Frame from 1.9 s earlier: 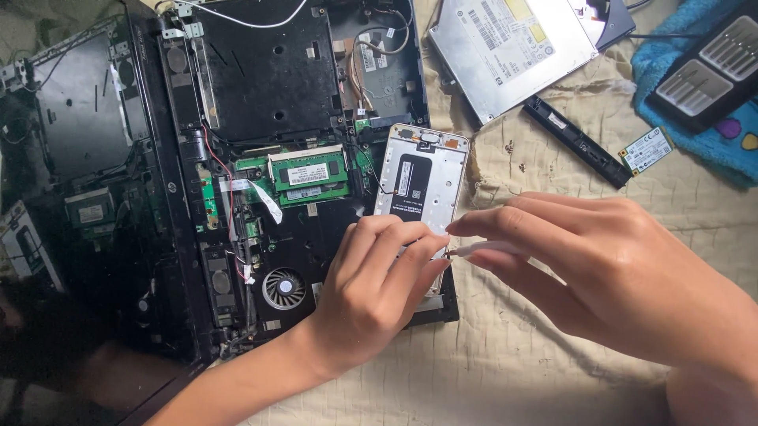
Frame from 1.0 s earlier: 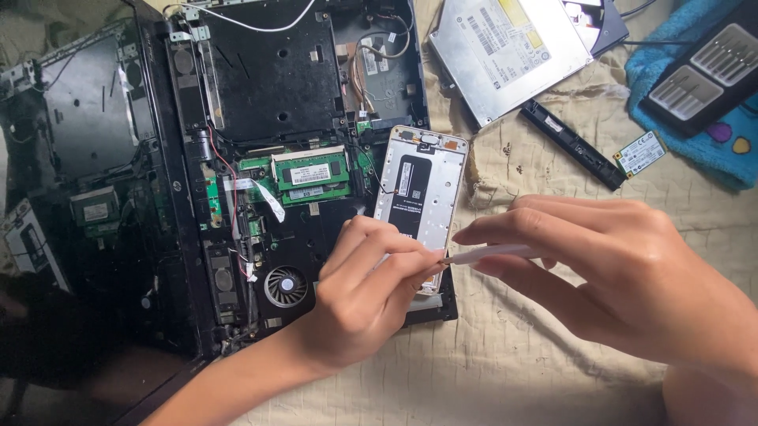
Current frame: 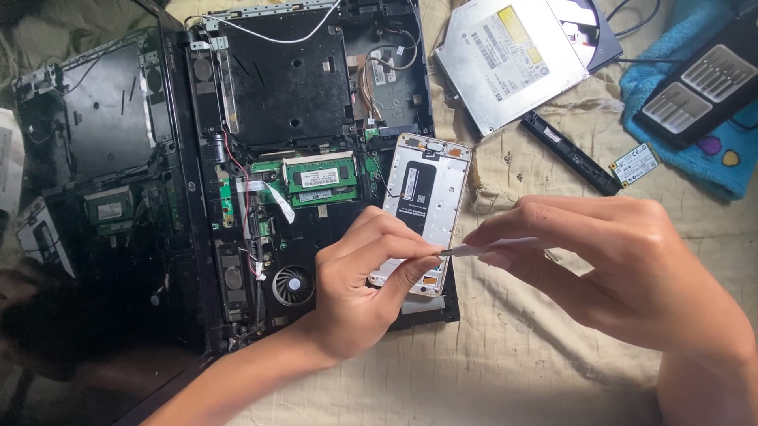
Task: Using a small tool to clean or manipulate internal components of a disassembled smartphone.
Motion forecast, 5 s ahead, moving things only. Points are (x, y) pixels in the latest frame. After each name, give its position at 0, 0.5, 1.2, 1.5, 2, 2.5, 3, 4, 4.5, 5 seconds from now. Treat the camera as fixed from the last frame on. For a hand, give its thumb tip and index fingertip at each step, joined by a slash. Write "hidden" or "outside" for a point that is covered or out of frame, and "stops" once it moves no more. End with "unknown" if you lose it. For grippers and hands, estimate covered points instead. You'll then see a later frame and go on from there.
silver precision screwdriver: (502, 245) (501, 244) (502, 244) (502, 244) (502, 244) (492, 228) (495, 227) (502, 234) (511, 243) (505, 239)
left hand: (435, 260)/(436, 253) (436, 258)/(435, 254) (436, 257)/(435, 254) (434, 257)/(434, 249) (433, 257)/(434, 251) (420, 248)/(421, 240) (428, 246)/(429, 241) (434, 251)/(435, 247) (440, 255)/(441, 252) (440, 253)/(439, 250)
right hand: (491, 265)/(473, 246) (490, 262)/(475, 247) (486, 264)/(470, 249) (487, 266)/(472, 250) (485, 265)/(469, 250) (474, 237)/(452, 231) (473, 240)/(453, 234) (474, 252)/(456, 238) (480, 260)/(464, 248) (484, 258)/(467, 245)

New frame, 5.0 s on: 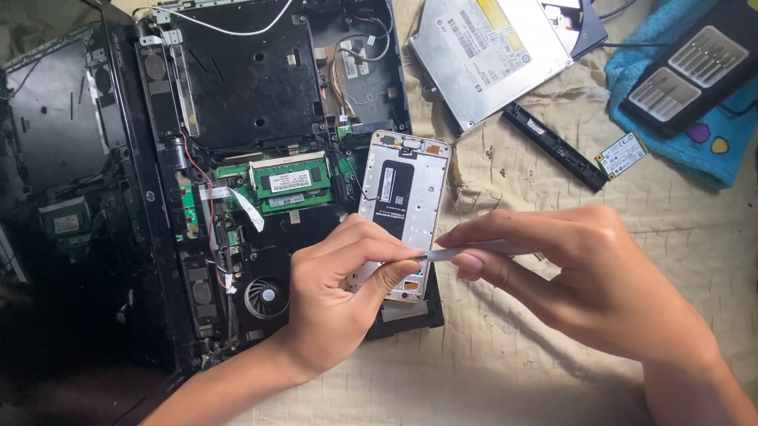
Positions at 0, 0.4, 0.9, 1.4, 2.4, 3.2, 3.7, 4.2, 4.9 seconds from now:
silver precision screwdriver: (483, 247) (484, 249) (479, 250) (477, 254) (477, 238) (468, 236) (469, 234) (444, 235) (439, 234)
left hand: (416, 261)/(416, 258) (418, 262)/(418, 259) (417, 264)/(417, 258) (417, 262)/(418, 254) (400, 243)/(391, 192) (412, 252)/(408, 200) stops
right hand: (461, 269)/(443, 254) (459, 270)/(444, 257) (459, 270)/(443, 254) (467, 261)/(448, 262) (470, 241)/(467, 244) (463, 241)/(468, 247) (459, 239)/(465, 243) (452, 239)/(451, 228) (434, 234)/(445, 219)

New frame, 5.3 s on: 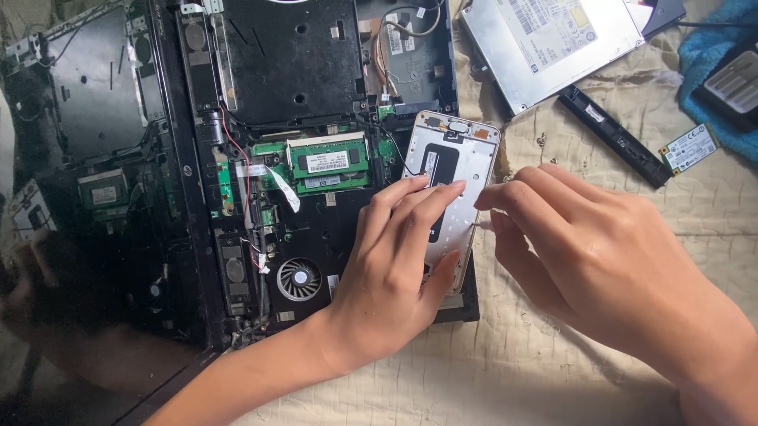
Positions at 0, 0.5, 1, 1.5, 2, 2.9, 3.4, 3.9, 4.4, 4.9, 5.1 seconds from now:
silver precision screwdriver: (486, 225) (485, 225) (487, 225) (485, 222) (502, 224) (481, 222) (478, 223) (489, 220) stops
right hand: (498, 219)/(493, 210) (496, 233)/(490, 215) (497, 236)/(490, 217) (491, 242)/(489, 210) (507, 231)/(492, 207) (492, 229)/(497, 207) (486, 236)/(486, 203) (490, 237)/(495, 225) (497, 241)/(496, 226) (494, 233)/(493, 218) (495, 234)/(498, 220)

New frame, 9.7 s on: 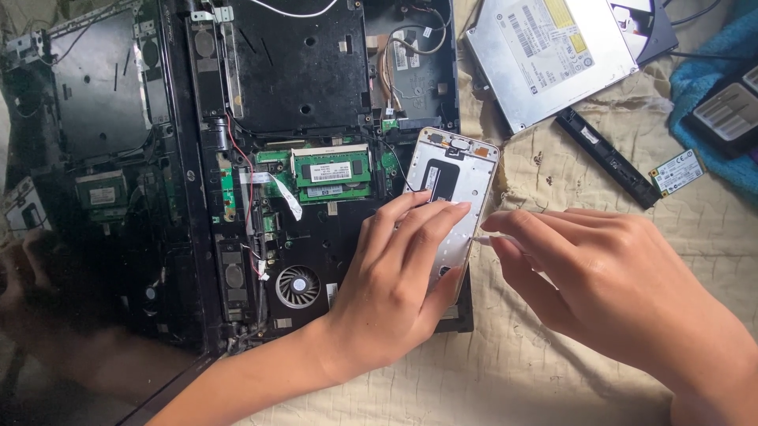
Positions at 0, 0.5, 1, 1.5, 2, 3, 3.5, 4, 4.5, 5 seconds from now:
silver precision screwdriver: (487, 240) (486, 240) (486, 239) (486, 239) (489, 240) (489, 239) (567, 224) (669, 194) (638, 151) (621, 144)
right hand: (495, 254)/(495, 240) (495, 255)/(494, 240) (496, 252)/(497, 238) (496, 252)/(498, 238) (491, 256)/(492, 240) (490, 244)/(482, 250) (543, 249)/(540, 207) (630, 199)/(637, 177) (603, 156)/(612, 144) (588, 148)/(596, 138)

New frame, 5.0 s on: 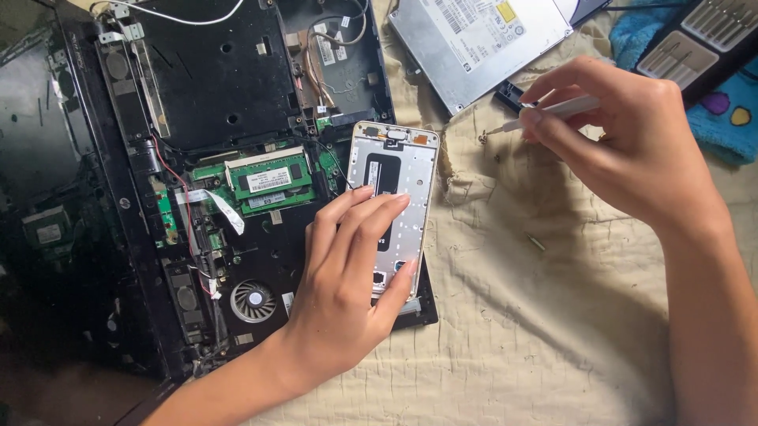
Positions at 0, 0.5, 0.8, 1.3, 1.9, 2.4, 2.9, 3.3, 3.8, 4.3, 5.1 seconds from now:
silver precision screwdriver: (554, 112) (560, 123) (497, 212) (483, 222) (484, 229) (484, 235) (471, 238) (460, 240) (461, 248) stops
left hand: (409, 258)/(401, 202) (399, 253)/(400, 225) (410, 258)/(404, 230) (413, 257)/(408, 252) (407, 258)/(404, 260) (401, 262)/(403, 260) (399, 262)/(398, 256) (419, 289)/(403, 244) (421, 301)/(403, 237) (416, 301)/(406, 240) (413, 299)/(410, 244)
right hand: (523, 121)/(529, 109) (532, 123)/(538, 113) (466, 216)/(477, 206) (445, 228)/(453, 218) (447, 243)/(451, 228) (454, 248)/(454, 232) (439, 244)/(443, 239) (436, 246)/(440, 241) (434, 259)/(439, 248) (436, 260)/(441, 252) (440, 260)/(446, 253)

